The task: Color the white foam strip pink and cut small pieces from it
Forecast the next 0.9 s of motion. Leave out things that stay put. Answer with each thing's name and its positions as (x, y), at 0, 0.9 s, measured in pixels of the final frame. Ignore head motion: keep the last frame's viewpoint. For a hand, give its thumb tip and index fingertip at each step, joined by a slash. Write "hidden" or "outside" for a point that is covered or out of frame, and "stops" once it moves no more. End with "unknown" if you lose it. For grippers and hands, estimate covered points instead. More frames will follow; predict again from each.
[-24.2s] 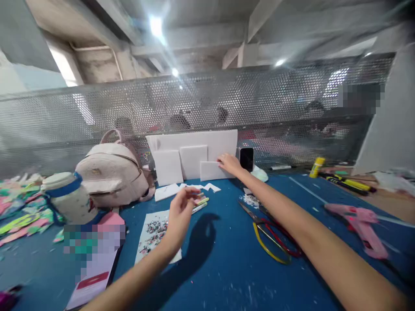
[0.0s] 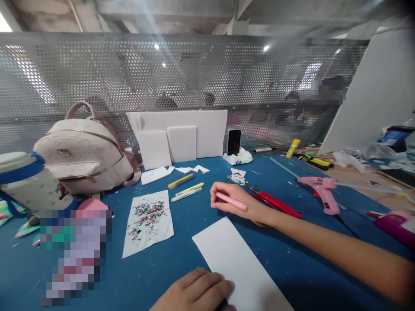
right hand: (212, 207)/(215, 203) (222, 216)/(224, 213)

